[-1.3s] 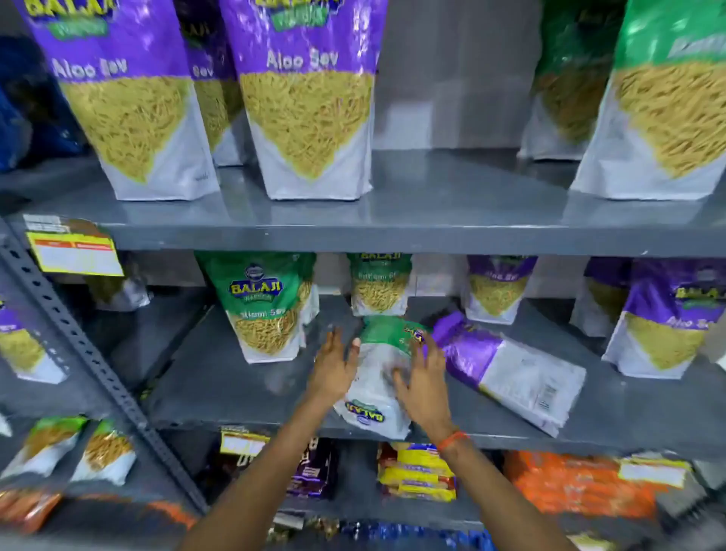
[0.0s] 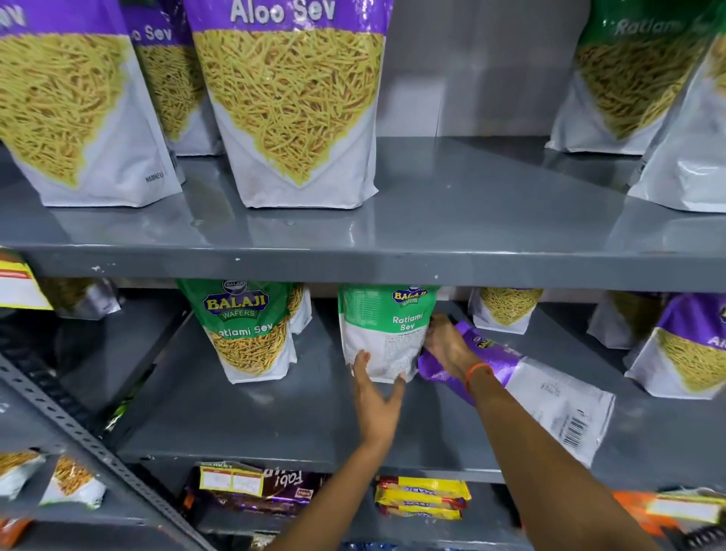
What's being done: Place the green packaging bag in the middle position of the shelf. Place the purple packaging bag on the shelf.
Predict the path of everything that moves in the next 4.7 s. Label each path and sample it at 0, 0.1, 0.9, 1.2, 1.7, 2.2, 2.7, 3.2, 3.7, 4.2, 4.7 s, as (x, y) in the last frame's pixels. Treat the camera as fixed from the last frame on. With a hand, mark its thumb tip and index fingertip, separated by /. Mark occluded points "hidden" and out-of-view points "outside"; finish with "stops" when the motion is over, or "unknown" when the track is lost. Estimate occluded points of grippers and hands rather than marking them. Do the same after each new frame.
purple Aloo Sev bag: (533, 392) (533, 392) (533, 392) (533, 392) (519, 395) (544, 363) (554, 337) (538, 340) (532, 344) (552, 331) (552, 331)
left hand: (405, 378)/(370, 354) (420, 380)/(372, 354) (357, 373)/(355, 343) (368, 374)/(350, 345) (498, 395)/(501, 409) (512, 373)/(512, 365) (533, 363)/(511, 346) (566, 376)/(507, 343) (510, 374)/(506, 348) (668, 403)/(627, 353) (704, 409)/(654, 374)
right hand: (426, 317)/(412, 317) (423, 321)/(407, 320) (397, 374)/(409, 338) (390, 363)/(411, 332) (523, 371)/(534, 379) (577, 352)/(569, 354) (583, 358)/(576, 347) (567, 389)/(549, 360) (557, 384)/(560, 346) (673, 378)/(694, 345) outside

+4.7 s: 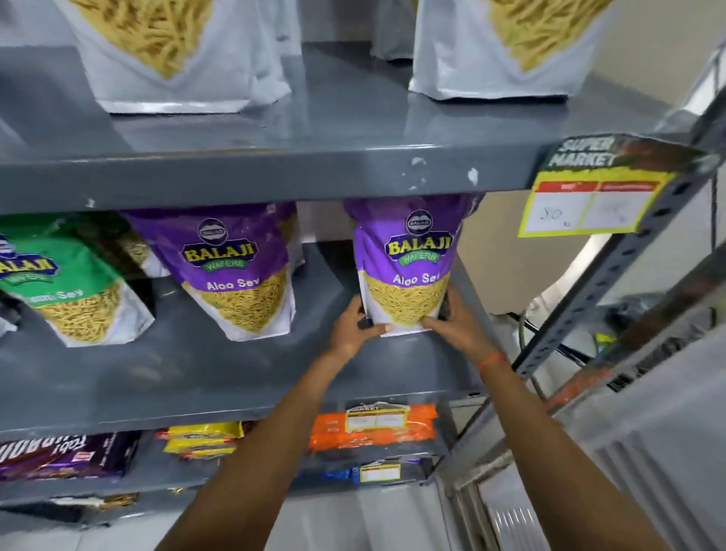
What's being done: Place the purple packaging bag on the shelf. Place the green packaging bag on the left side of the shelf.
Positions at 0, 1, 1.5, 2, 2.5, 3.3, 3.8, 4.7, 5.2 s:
green Ratlami Sev bag: (62, 284) (62, 284) (62, 284) (62, 284) (62, 284) (46, 279) (72, 313) outside outside
purple Aloo Sev bag: (227, 270) (227, 270) (227, 270) (261, 291) (263, 315) (284, 317) stops
purple Aloo Sev bag: (410, 265) (436, 300) (462, 316) (462, 316) (462, 316) (462, 316) (462, 316) hidden hidden
left hand: (395, 331)/(376, 302) (409, 388)/(381, 343) (242, 320)/(164, 295) (239, 369)/(230, 342) (241, 403)/(233, 371) (35, 326)/outside (40, 391)/(41, 362) outside outside
right hand: (417, 322)/(428, 290) (444, 358)/(479, 324) (262, 318)/(292, 279) (270, 361)/(284, 329) (257, 400)/(285, 358) (62, 340)/(125, 300) (72, 386)/(103, 351) outside outside

